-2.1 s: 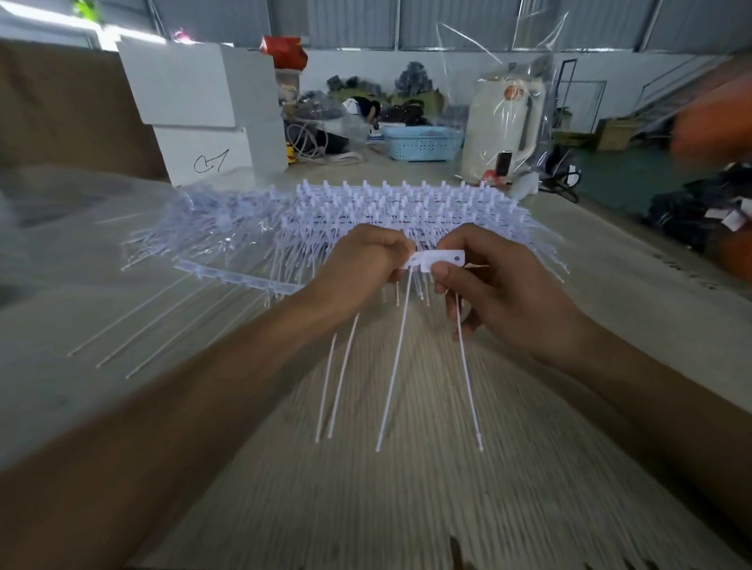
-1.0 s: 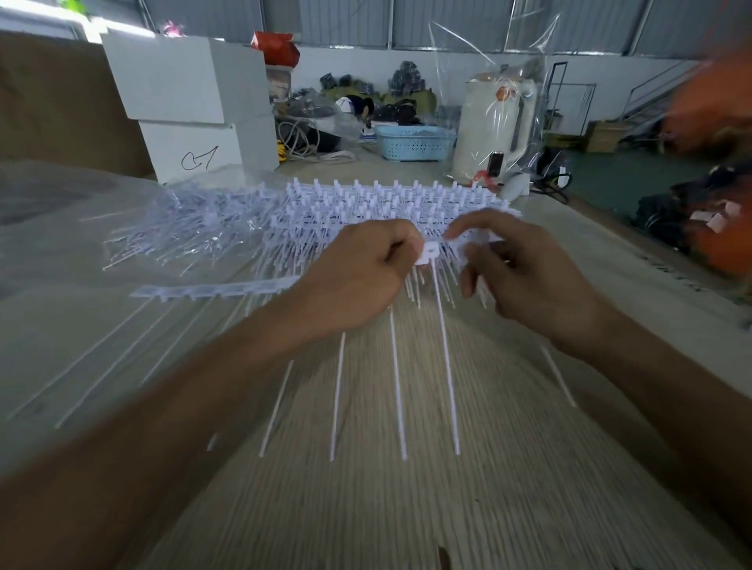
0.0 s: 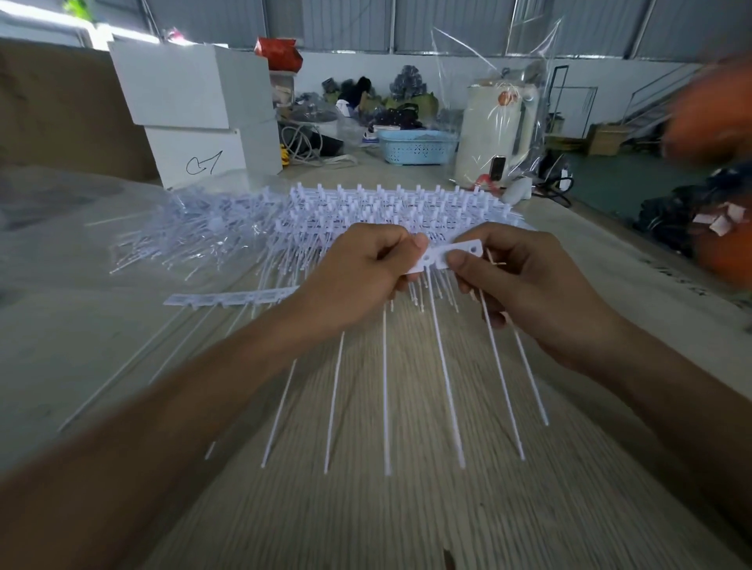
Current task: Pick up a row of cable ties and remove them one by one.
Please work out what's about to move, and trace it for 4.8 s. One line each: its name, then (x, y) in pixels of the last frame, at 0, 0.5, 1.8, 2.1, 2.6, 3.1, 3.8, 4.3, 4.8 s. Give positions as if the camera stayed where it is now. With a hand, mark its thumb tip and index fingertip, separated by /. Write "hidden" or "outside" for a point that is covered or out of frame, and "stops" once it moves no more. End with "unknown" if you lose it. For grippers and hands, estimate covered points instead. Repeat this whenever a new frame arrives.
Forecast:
row of white cable ties: (341, 282) (345, 294) (342, 291) (349, 294) (346, 299) (313, 286) (354, 294) (362, 294) (355, 302)
bunch of loose white cable ties: (503, 282) (495, 275) (497, 297) (493, 276) (489, 283) (475, 265) (493, 253) (497, 252) (471, 250)
left hand: (421, 237)/(408, 282) (420, 253)/(399, 288) (433, 248)/(425, 257) (416, 252)/(404, 287) (411, 269)/(386, 298) (411, 270)/(379, 298) (436, 263)/(432, 262) (422, 248)/(418, 285) (420, 251)/(385, 290)
right hand: (453, 253)/(446, 264) (445, 266)/(439, 272) (445, 254)/(442, 278) (449, 258)/(447, 274) (436, 273)/(438, 289) (450, 278)/(445, 234) (457, 235)/(467, 271) (452, 244)/(458, 273) (436, 263)/(458, 293)

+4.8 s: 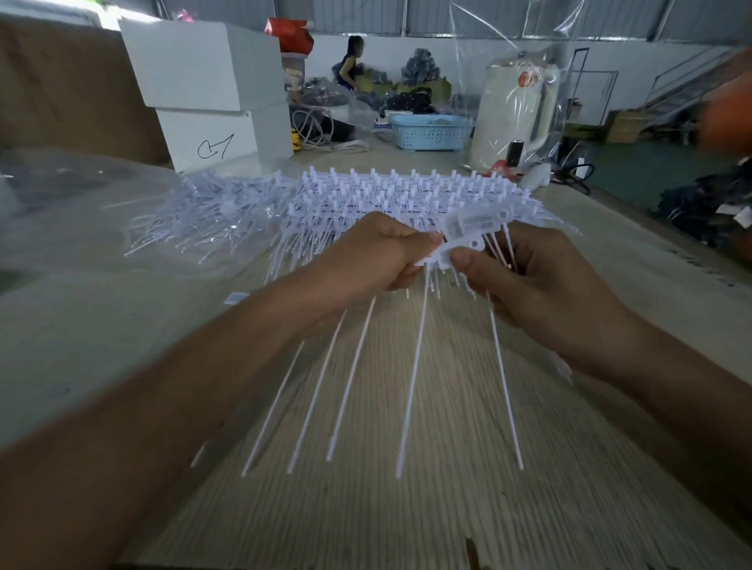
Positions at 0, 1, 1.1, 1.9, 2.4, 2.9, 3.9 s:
row of white cable ties: (370, 288) (339, 290) (353, 287) (380, 289) (368, 289) (366, 295) (384, 286)
bunch of loose white cable ties: (493, 235) (506, 231) (498, 236) (492, 227) (468, 252) (472, 269) (504, 232)
left hand: (437, 237)/(402, 276) (432, 251)/(392, 289) (438, 245)/(423, 289) (437, 243)/(404, 268) (438, 264)/(404, 287) (442, 276)/(411, 300) (444, 263)/(447, 257)
right hand: (456, 248)/(478, 280) (487, 226)/(504, 276) (483, 233)/(485, 277) (457, 251)/(487, 277) (455, 275)/(472, 290) (450, 287)/(479, 323) (473, 233)/(473, 282)

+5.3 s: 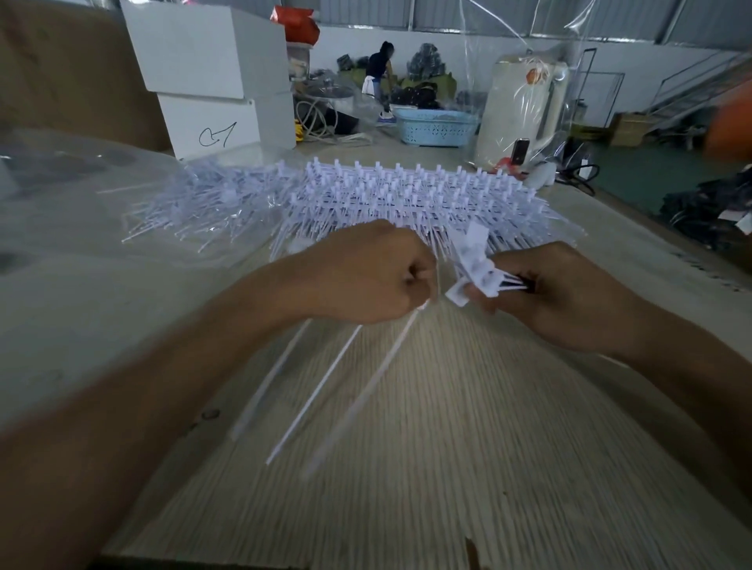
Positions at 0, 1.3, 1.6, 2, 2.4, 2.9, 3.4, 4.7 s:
row of white cable ties: (364, 300) (435, 268) (423, 260) (402, 297) (375, 301) (416, 264) (423, 282) (435, 267)
bunch of loose white cable ties: (488, 270) (536, 214) (535, 213) (494, 257) (450, 282) (500, 229) (565, 199) (528, 217)
left hand: (419, 282)/(402, 302) (440, 240)/(428, 276) (438, 241)/(422, 274) (429, 281)/(408, 304) (420, 294)/(401, 300) (421, 244)/(426, 266) (436, 262)/(450, 264) (432, 246)/(427, 278)
right hand: (482, 291)/(501, 313) (478, 235)/(487, 268) (479, 235)/(484, 271) (464, 275)/(462, 283) (456, 296)/(474, 322) (488, 234)/(500, 283) (524, 208)/(508, 239) (476, 243)/(472, 280)

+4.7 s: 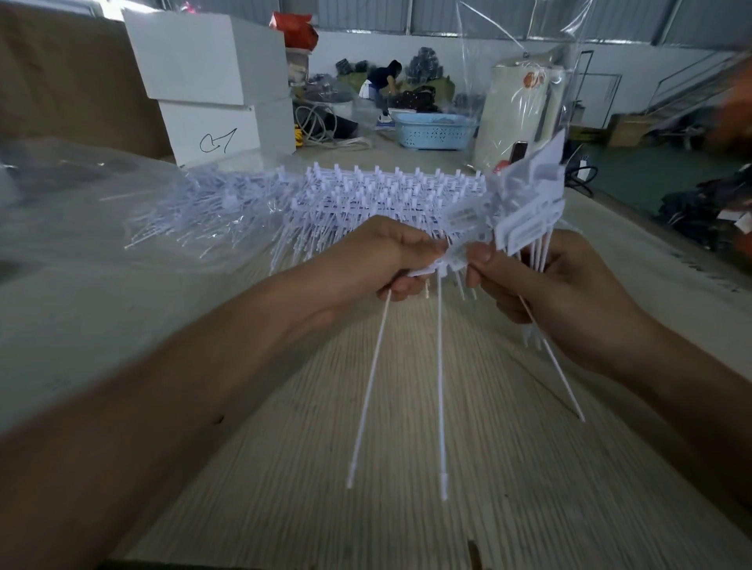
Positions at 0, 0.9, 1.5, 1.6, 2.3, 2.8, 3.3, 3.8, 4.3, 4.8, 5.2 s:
row of white cable ties: (438, 270) (386, 307) (447, 269) (453, 267) (458, 249) (431, 285) (403, 316) hidden hidden hidden hidden
bunch of loose white cable ties: (529, 221) (509, 252) (509, 221) (522, 216) (540, 195) (503, 237) (461, 289) (507, 219) (517, 203) (574, 216) (552, 213)
left hand: (434, 250)/(429, 281) (419, 285)/(386, 306) (450, 268)/(455, 255) (455, 264)/(451, 252) (447, 242)/(446, 244) (438, 276)/(435, 285) (418, 296)/(389, 306) (446, 185)/(450, 189) (456, 150)/(465, 137) (521, 276)/(533, 292) (521, 351)/(483, 342)
right hand: (479, 247)/(475, 283) (493, 267)/(512, 298) (471, 246)/(469, 281) (471, 242)/(479, 273) (482, 234)/(488, 246) (473, 265)/(477, 287) (462, 300)/(477, 327) (472, 212)/(462, 238) (457, 215)/(484, 251) (528, 181)/(503, 216) (499, 195)/(481, 234)

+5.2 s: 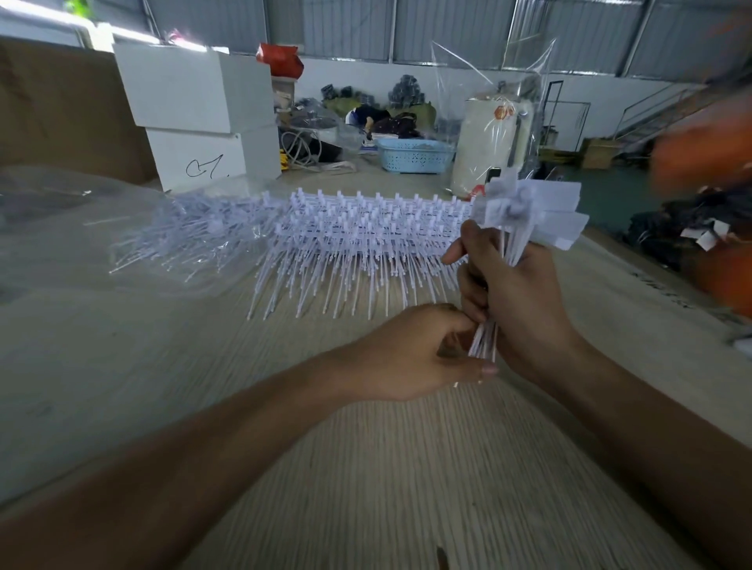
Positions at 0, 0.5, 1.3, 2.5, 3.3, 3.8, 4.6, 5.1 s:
bunch of loose white cable ties: (515, 241) (501, 243) (452, 246) (289, 126) (146, 222) (219, 198) (73, 154) (147, 148)
clear plastic bag of cable ties: (172, 234) (172, 234) (172, 234) (172, 234) (168, 225) (165, 209) (160, 228) (169, 208)
left hand: (493, 367)/(459, 359) (481, 351)/(458, 358) (464, 335)/(444, 342) (276, 164)/(284, 197) (117, 236)/(118, 256) (195, 215)/(192, 231) (60, 178)/(74, 188) (114, 185)/(114, 180)
right hand: (467, 225)/(452, 260) (463, 226)/(437, 263) (416, 243)/(402, 290) (304, 194)/(303, 213) (222, 144)/(219, 146) (211, 112)/(203, 110) (155, 161)/(178, 111) (167, 96)/(199, 132)

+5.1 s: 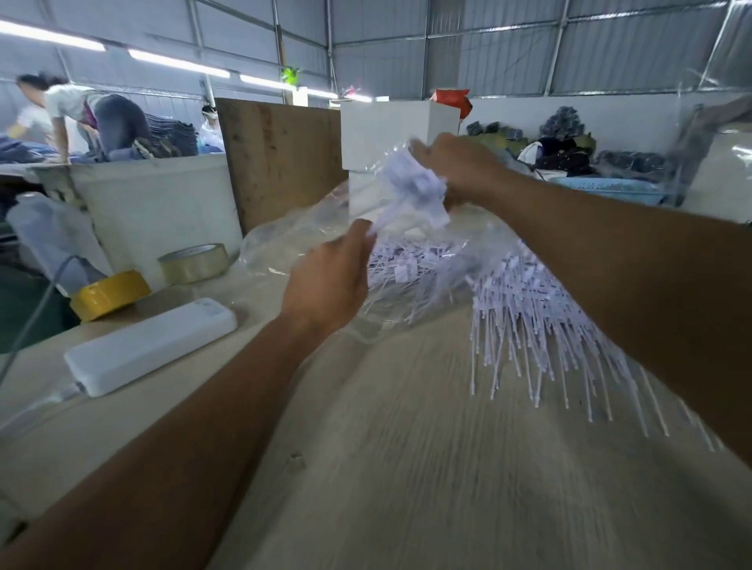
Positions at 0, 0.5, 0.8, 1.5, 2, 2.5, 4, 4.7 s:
bunch of loose white cable ties: (399, 200) (408, 228) (441, 241) hidden hidden hidden hidden hidden
clear plastic bag of cable ties: (388, 253) (383, 239) (383, 239) (393, 272) stops
stack of white cable tie rows: (576, 317) (576, 317) (576, 317) (576, 317) (642, 317) (622, 319) (676, 360) (751, 363)
row of white cable ties: hidden hidden hidden hidden hidden hidden (667, 252) outside
left hand: (368, 235)/(362, 228) (385, 245)/(379, 249) (424, 243)/(420, 246) (505, 256)/(533, 256) (565, 345)/(573, 319) (614, 228)/(645, 227) (617, 251)/(610, 244) (725, 52)/(704, 58)
right hand: (414, 148)/(432, 181) (399, 127)/(421, 149) (416, 139)/(405, 137) outside/(747, 318) outside (708, 359)/(697, 317) (694, 319)/(688, 298) outside

